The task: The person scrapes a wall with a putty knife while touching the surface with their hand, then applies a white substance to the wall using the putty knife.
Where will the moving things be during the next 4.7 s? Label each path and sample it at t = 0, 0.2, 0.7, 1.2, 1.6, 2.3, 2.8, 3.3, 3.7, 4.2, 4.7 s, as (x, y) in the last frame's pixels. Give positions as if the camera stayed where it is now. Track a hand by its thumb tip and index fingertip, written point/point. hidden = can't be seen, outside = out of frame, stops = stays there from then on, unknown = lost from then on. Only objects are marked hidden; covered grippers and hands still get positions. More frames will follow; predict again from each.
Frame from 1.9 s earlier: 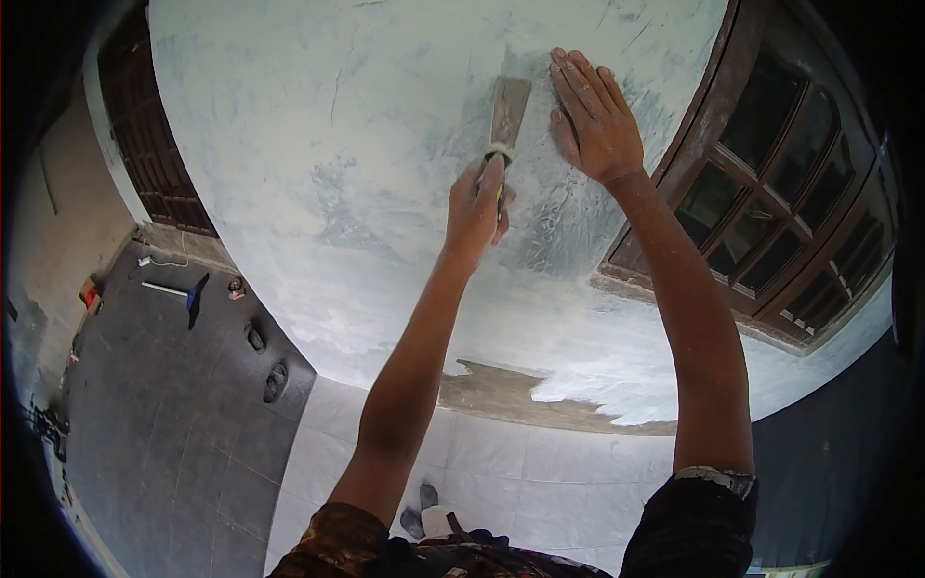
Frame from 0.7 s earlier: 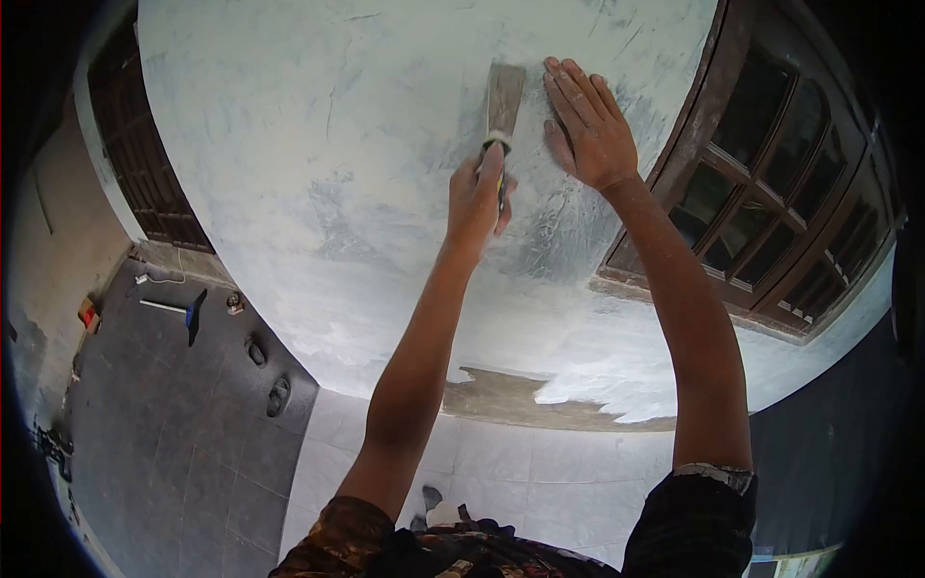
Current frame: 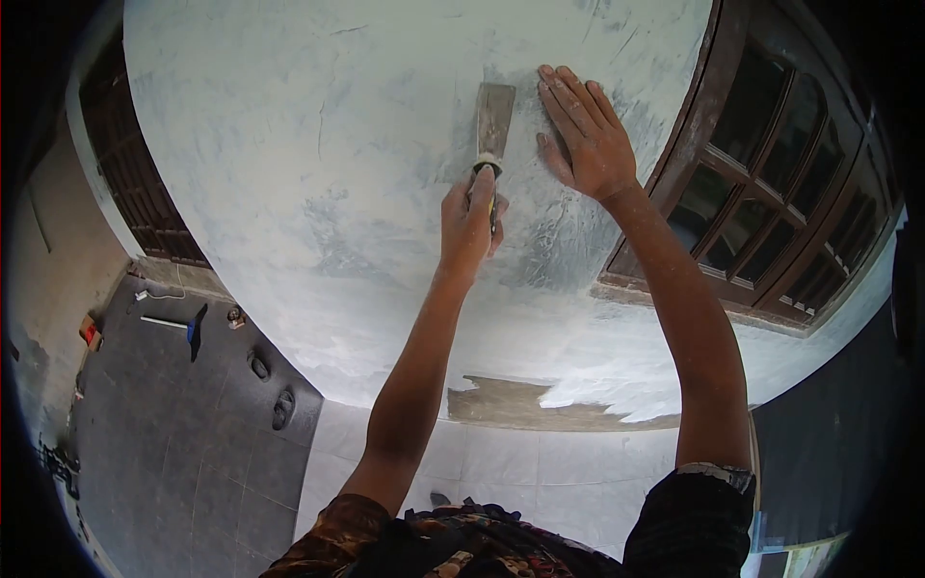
metal putty knife: (491, 144) (490, 166) (488, 136) (490, 157) (489, 160) (490, 155) (487, 132) (484, 151) (482, 136) (477, 172) (478, 144)
left hand: (486, 168)/(495, 192) (487, 189)/(495, 212) (485, 161)/(497, 185) (486, 180)/(498, 205) (488, 181)/(497, 205) (487, 176)/(499, 201) (484, 157)/(496, 181) (481, 173)/(493, 197) (478, 160)/(490, 181) (473, 193)/(482, 216) (473, 167)/(484, 192)

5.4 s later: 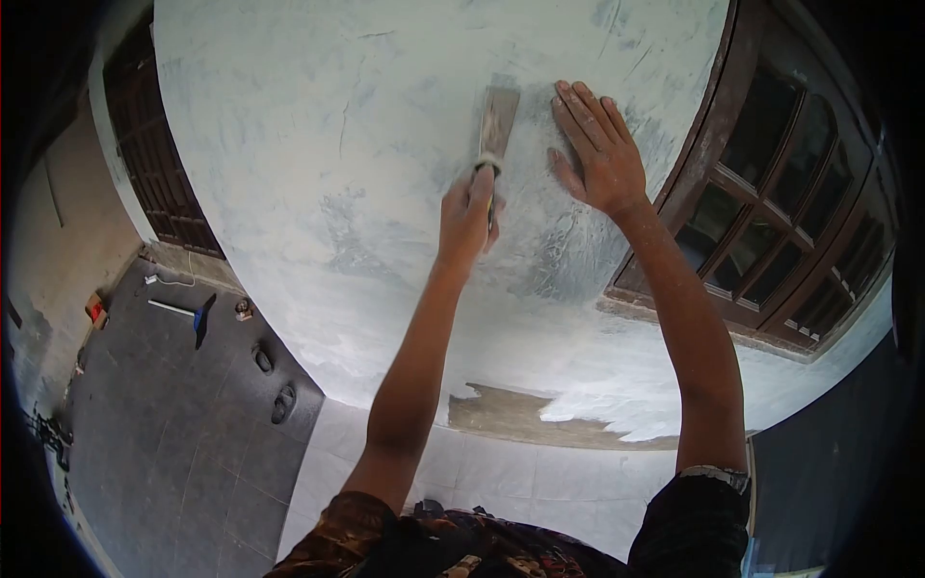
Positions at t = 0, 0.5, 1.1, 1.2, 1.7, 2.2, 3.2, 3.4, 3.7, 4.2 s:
metal putty knife: (493, 146) (489, 176) (494, 152) (490, 178) (490, 143) (484, 166) (487, 169) (484, 137) (481, 153) (486, 163)
left hand: (487, 171)/(497, 192) (485, 195)/(497, 215) (487, 178)/(497, 202) (484, 192)/(495, 217) (483, 166)/(496, 190) (481, 186)/(492, 207) (481, 186)/(491, 210) (477, 161)/(488, 186) (472, 171)/(481, 195) (481, 185)/(490, 207)

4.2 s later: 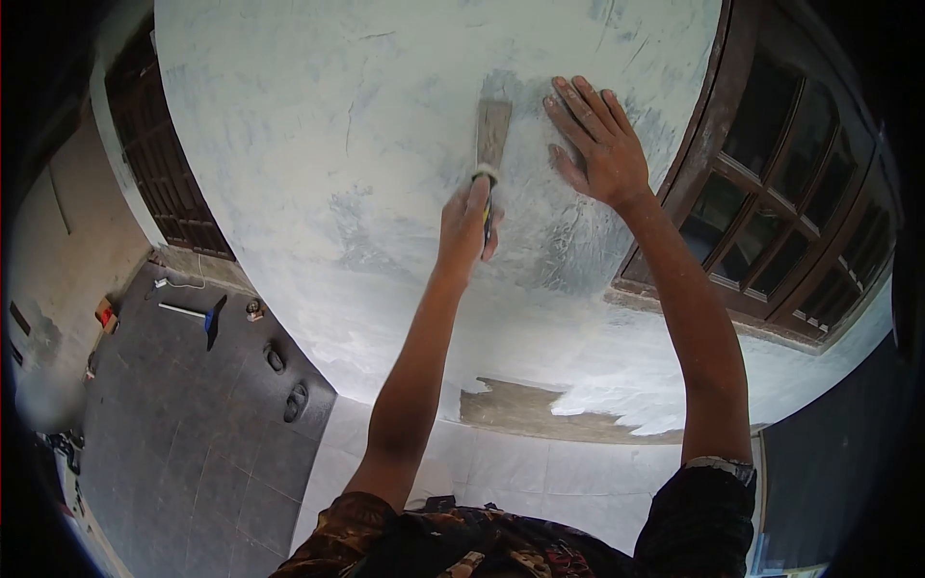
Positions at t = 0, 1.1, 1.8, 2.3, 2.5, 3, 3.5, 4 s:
metal putty knife: (490, 158) (491, 152) (487, 147) (485, 137) (487, 157) (487, 135) (488, 158) (485, 178)
left hand: (485, 179)/(495, 200) (486, 170)/(495, 195) (480, 165)/(492, 195) (478, 153)/(490, 182) (482, 171)/(491, 198) (478, 153)/(488, 175) (479, 183)/(488, 208) (478, 195)/(487, 221)

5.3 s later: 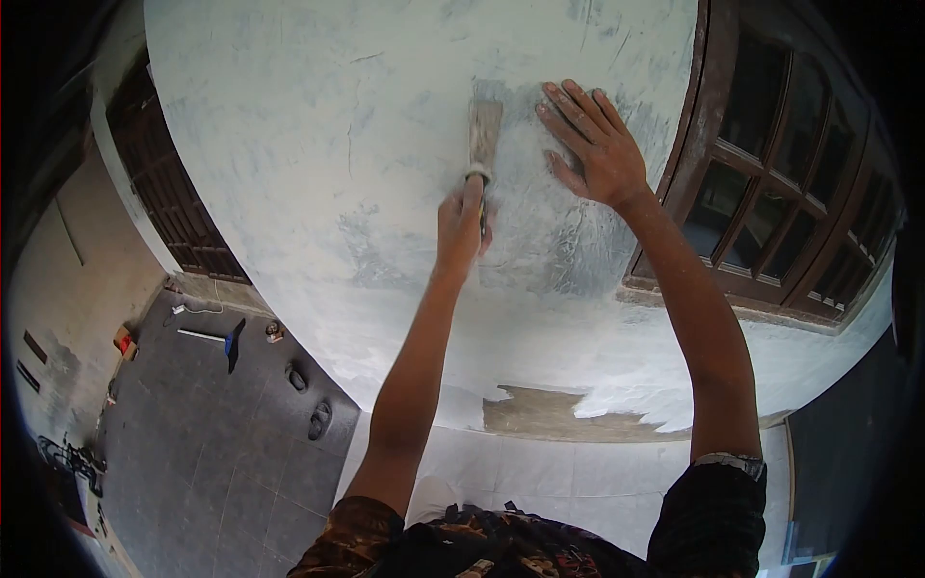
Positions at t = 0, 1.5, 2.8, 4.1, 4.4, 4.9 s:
metal putty knife: (481, 158) (485, 216) (483, 316) (475, 316) stops
left hand: (474, 184)/(486, 208) (482, 232)/(495, 251) (434, 229)/(445, 192) (439, 262)/(444, 218) (443, 267)/(443, 217) unknown
right hand: (556, 151)/(542, 107) (551, 162)/(547, 118) (476, 318)/(471, 340) (467, 320)/(467, 345) stops

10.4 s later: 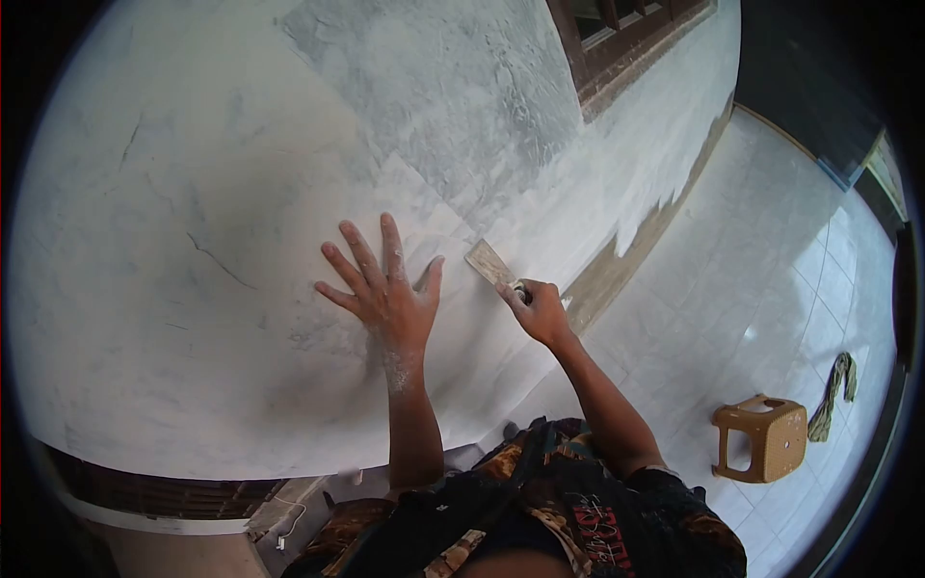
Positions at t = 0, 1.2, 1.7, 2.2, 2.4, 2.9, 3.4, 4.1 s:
metal putty knife: (503, 277) (496, 273) (500, 276) (495, 274) (498, 283) (493, 284) (481, 270) (472, 261)
right hand: (498, 285)/(519, 304) (493, 280)/(513, 299) (494, 287)/(515, 306) (490, 283)/(508, 304) (493, 291)/(511, 314) (490, 302)/(499, 288) (480, 288)/(486, 277) (469, 281)/(475, 267)

